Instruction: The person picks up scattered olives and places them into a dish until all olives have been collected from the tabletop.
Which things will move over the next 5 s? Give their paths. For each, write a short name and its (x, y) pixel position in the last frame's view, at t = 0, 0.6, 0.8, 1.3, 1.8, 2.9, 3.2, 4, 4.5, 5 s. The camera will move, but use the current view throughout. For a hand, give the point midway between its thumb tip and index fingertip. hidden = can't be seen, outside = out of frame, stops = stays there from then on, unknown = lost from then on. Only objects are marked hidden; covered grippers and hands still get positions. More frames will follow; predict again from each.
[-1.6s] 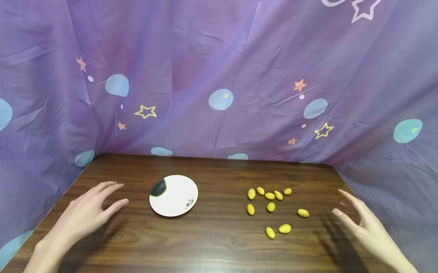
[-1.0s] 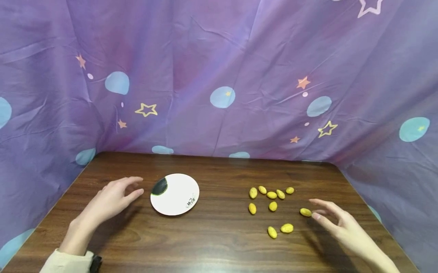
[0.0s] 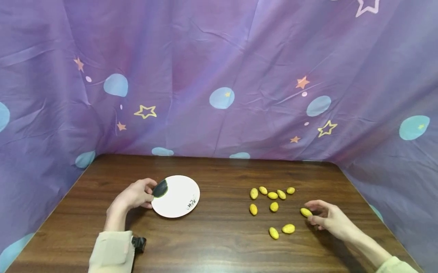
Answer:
yellow olive: (306, 212) (304, 212) (303, 209) (276, 197) (234, 196) (165, 184) (161, 187) (161, 190) stops
right hand: (310, 209) (304, 212) (303, 209) (279, 197) (240, 197) (173, 185) (169, 188) (168, 191) (170, 186) (197, 181)

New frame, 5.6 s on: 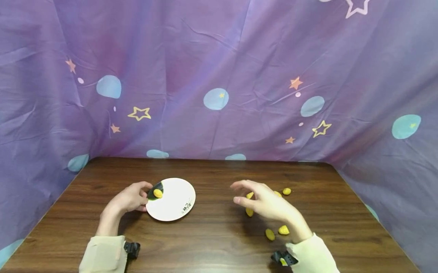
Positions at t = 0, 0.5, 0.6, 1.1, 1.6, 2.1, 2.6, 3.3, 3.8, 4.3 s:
yellow olive: (284, 230) (284, 230) (284, 230) (284, 230) (284, 229) (283, 225) (281, 216) (266, 203) (247, 200) (210, 195)
right hand: (239, 192) (269, 202) (274, 205) (288, 225) (289, 227) (289, 224) (286, 216) (269, 203) (250, 200) (215, 195)

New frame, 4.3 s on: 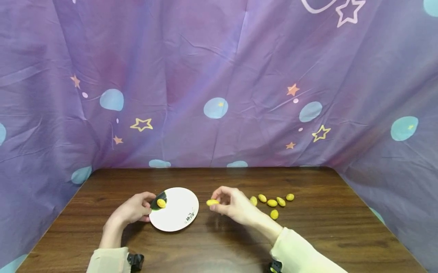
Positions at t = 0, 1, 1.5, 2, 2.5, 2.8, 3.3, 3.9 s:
yellow olive: (213, 202) (176, 195) (171, 195) stops
right hand: (218, 202) (183, 194) (180, 194) (177, 194) (182, 183) (202, 177) (252, 172) (287, 180)

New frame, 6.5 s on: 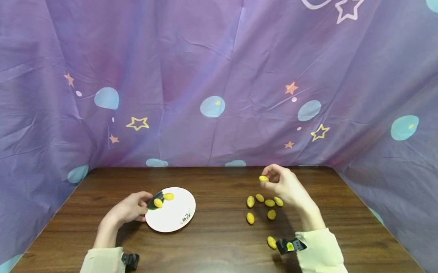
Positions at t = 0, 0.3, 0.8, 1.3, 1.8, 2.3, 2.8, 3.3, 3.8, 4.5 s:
yellow olive: (264, 178) (249, 179) (219, 183) (189, 185) (179, 189) (178, 190) (178, 193) stops
right hand: (267, 180) (254, 180) (223, 183) (195, 185) (186, 190) (185, 189) (186, 190) (187, 194) (203, 184) (249, 169)

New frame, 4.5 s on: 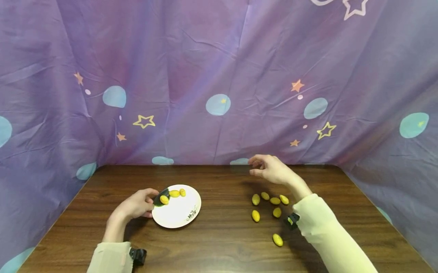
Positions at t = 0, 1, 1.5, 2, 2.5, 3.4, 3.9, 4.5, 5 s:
yellow olive: (284, 199) (284, 199) (284, 199) (285, 196) (281, 185) (246, 177) (214, 180) (194, 190) (189, 193)
right hand: (255, 167) (291, 194) (290, 199) (291, 197) (287, 185) (252, 179) (221, 181) (203, 190) (198, 192)

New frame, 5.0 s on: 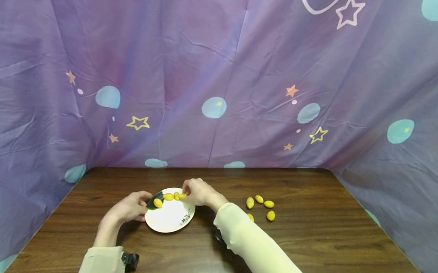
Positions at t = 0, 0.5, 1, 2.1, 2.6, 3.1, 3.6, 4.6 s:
yellow olive: (269, 204) (269, 204) (269, 204) (269, 204) (269, 204) (269, 204) (267, 203) (268, 195)
right hand: (192, 195) (190, 196) (188, 195) (258, 190) (270, 192) (272, 196) (272, 203) (271, 195)

